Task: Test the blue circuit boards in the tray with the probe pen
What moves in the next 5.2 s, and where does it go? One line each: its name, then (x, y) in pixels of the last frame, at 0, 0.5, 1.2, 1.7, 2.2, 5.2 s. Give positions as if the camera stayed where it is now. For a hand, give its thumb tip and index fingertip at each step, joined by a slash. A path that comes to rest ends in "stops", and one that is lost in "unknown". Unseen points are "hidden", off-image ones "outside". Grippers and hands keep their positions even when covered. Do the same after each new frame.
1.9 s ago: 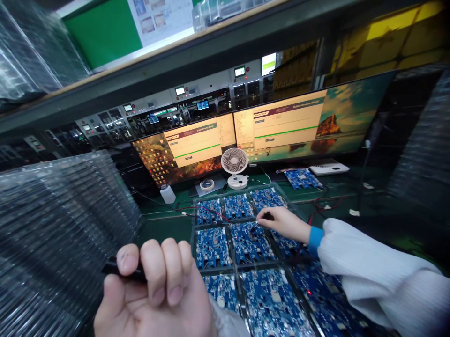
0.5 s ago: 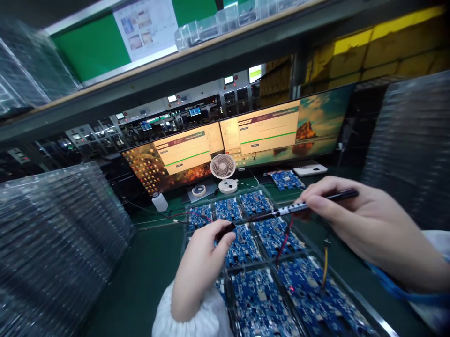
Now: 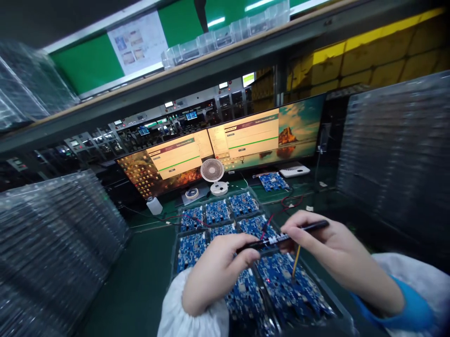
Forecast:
black marker pen: (285, 237) (399, 251) (398, 256) (390, 255) hidden hidden
red and black test cable: (191, 218) (191, 218) (192, 222) (192, 221) (170, 248) (164, 261)
left hand: (256, 247)/(262, 242) (222, 231)/(223, 237) (209, 226)/(206, 225) (209, 226)/(205, 219) (188, 258)/(187, 270) (189, 290)/(191, 288)
right hand: (287, 227)/(287, 235) (393, 247)/(389, 243) (390, 254)/(385, 251) (385, 256)/(377, 250) unknown

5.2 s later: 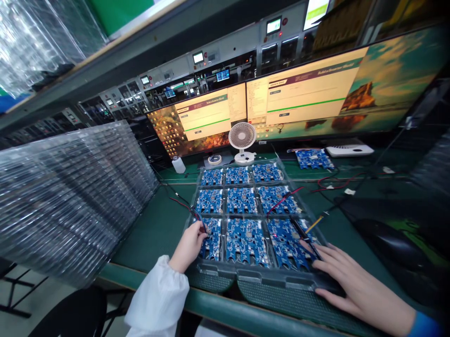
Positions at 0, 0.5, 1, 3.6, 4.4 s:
black marker pen: hidden (309, 245) (308, 243) (413, 247) (336, 238)
red and black test cable: (187, 207) (184, 206) (170, 216) (187, 212) (187, 212)
left hand: (205, 234)/(207, 232) (199, 230)/(200, 228) (189, 224)/(189, 221) (325, 280)/(325, 268) (319, 278)/(320, 264)

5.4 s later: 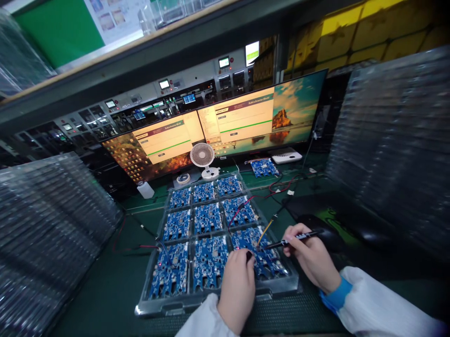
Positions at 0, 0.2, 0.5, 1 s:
black marker pen: (294, 240) (284, 246) (284, 248) (283, 262)
black pen cap: (249, 256) (250, 255) (257, 259) (266, 276)
left hand: (250, 258)/(257, 259) (248, 258)/(254, 255) (254, 264)/(259, 257) (273, 276)/(279, 281)
right hand: (285, 233)/(289, 240) (278, 240)/(282, 245) (274, 246)/(277, 250) (281, 271)/(278, 268)

